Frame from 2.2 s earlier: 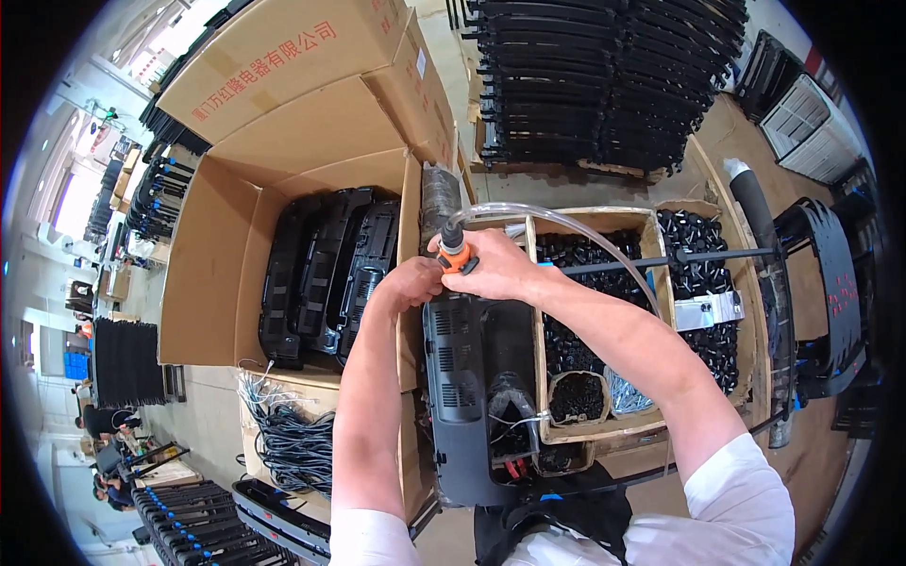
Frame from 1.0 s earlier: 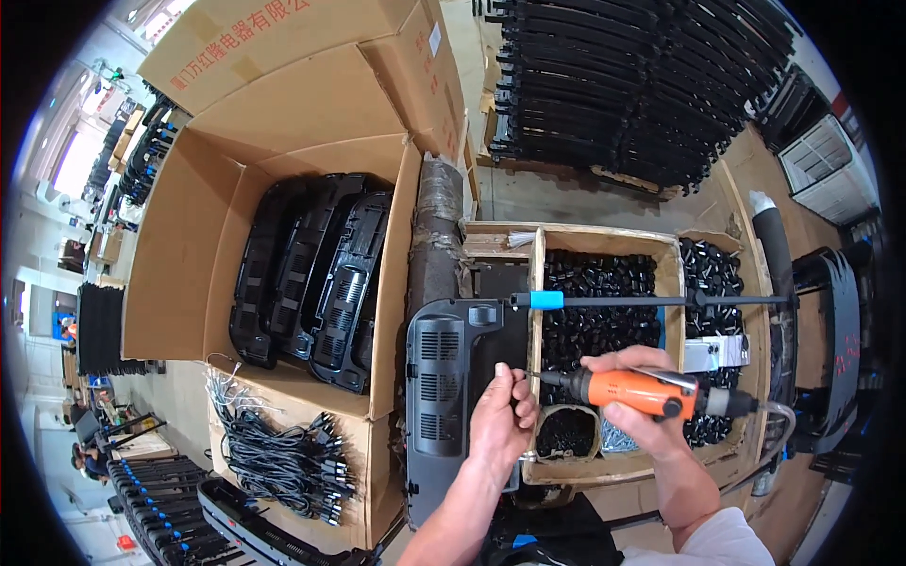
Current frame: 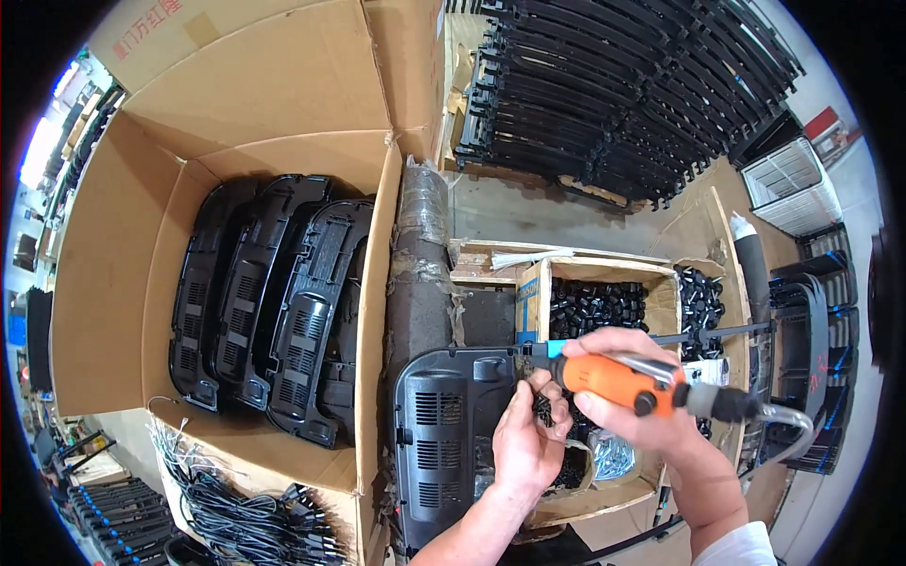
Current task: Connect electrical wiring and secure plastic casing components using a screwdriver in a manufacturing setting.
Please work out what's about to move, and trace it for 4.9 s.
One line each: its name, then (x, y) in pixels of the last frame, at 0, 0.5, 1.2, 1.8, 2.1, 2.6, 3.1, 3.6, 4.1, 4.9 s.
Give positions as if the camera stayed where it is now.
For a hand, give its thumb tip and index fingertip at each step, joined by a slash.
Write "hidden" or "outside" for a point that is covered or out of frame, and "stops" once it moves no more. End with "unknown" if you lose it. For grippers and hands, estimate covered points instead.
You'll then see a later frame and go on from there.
orange pneumatic screwdriver: (620, 383) (587, 351) (557, 331) (567, 340) (593, 371) (554, 371) (502, 343) (492, 332) (474, 312) (476, 327)
handful of small black screws: (544, 409) (544, 452) (537, 431) (531, 413) (520, 396) (496, 386) (513, 417) (503, 443) (494, 458) (479, 482)
left hand: (519, 385)/(544, 374) (536, 417)/(556, 414) (526, 416)/(540, 404) (510, 381)/(528, 375) (492, 366)/(510, 361) (467, 354)/(485, 348) (485, 393)/(511, 386) (477, 417)/(505, 415) (389, 374)/(406, 356) (456, 452)/(481, 455)
right hand: (585, 401)/(590, 343) (550, 375)/(550, 323) (529, 369)/(522, 325) (535, 372)/(527, 332) (554, 398)/(549, 340) (519, 401)/(510, 339) (466, 374)/(461, 322) (465, 370)/(460, 336) (454, 357)/(449, 321) (452, 369)/(442, 328)

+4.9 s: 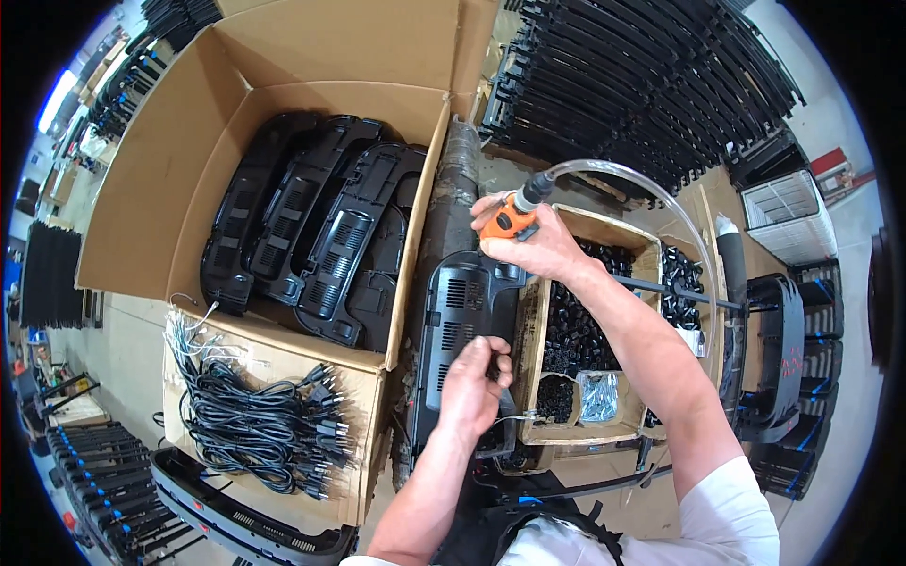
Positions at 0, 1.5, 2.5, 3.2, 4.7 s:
orange pneumatic screwdriver: (510, 221) (559, 341) (486, 281) (472, 268) (676, 457)
handful of small black screws: (494, 366) (480, 352) (524, 399) hidden hidden
left hand: (477, 337)/(498, 341) (454, 319)/(474, 318) (515, 371)/(531, 369) (511, 400)/(525, 400) (554, 340)/(545, 323)
right hand: (489, 249)/(483, 221) (520, 359)/(525, 306) (455, 296)/(458, 255) (445, 297)/(441, 267) (673, 462)/(683, 439)

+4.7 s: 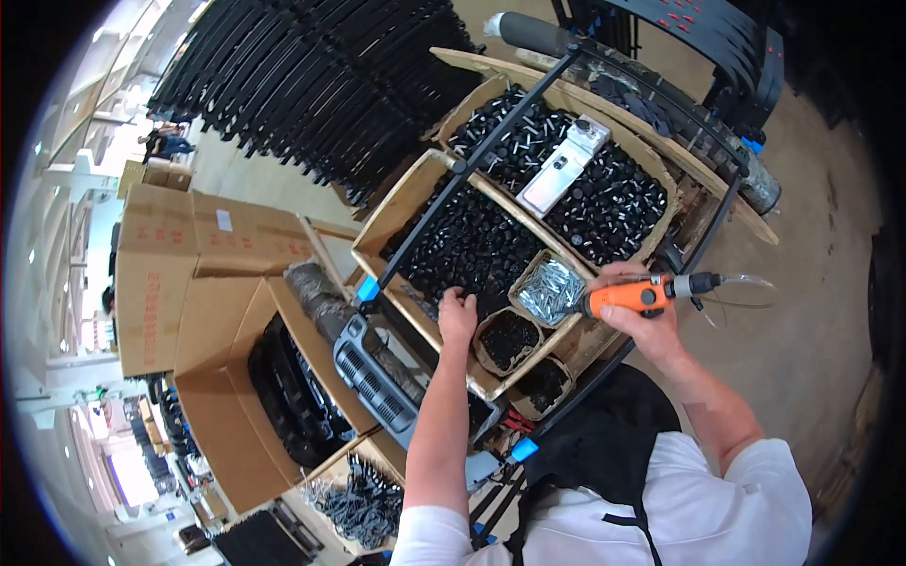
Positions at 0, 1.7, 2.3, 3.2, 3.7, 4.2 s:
orange pneumatic screwdriver: (628, 296) (529, 244) stops
small black plastic fittings: hidden hidden (511, 420) (511, 422) (497, 454) (507, 469)
left hand: (485, 295)/(471, 290) (470, 298)/(481, 303) (495, 417)/(505, 405) (494, 416)/(507, 411) (477, 454)/(484, 440) (481, 465)/(491, 452)
right hand: (618, 309)/(619, 270) (572, 298)/(572, 300) (502, 365)/(503, 371) (495, 411)/(498, 404) (450, 451)/(440, 443) (435, 446)/(424, 439)

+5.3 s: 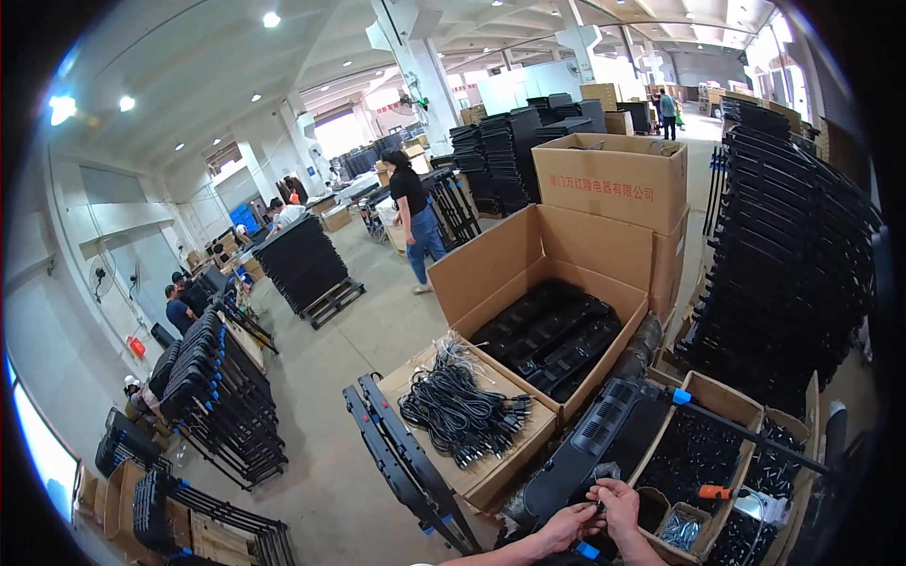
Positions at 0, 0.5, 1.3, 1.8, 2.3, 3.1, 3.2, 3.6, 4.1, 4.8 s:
left hand: (593, 506)/(602, 509) (586, 506)/(596, 507) (581, 507)/(592, 510) (543, 520)/(553, 523) outside outside outside outside outside outside
right hand: (603, 490)/(600, 484) (600, 491)/(596, 486) (590, 513)/(593, 503) (610, 418)/(614, 410) (600, 404)/(603, 396) (607, 415)/(613, 390) (608, 421)/(614, 397) (586, 489)/(584, 481) (591, 551)/(588, 546) outside

